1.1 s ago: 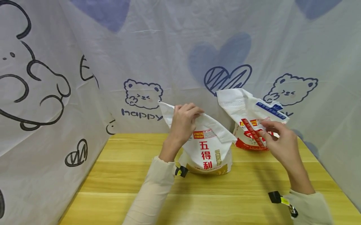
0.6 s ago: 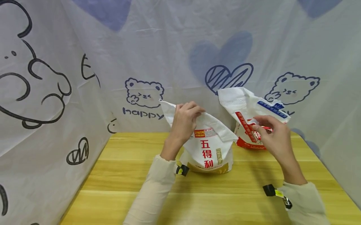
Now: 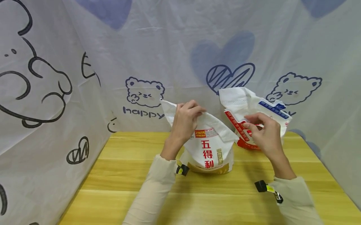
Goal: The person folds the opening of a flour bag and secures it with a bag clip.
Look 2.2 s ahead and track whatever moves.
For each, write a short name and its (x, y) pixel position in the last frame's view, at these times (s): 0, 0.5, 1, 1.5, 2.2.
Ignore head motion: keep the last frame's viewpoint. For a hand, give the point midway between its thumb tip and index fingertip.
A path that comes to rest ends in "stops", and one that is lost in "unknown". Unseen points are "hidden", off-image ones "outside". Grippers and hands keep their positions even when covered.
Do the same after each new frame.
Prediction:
red bag clip: (237, 126) (232, 125) (225, 127) (220, 127) (219, 127)
right hand: (240, 121) (236, 120) (229, 121) (224, 121) (222, 122)

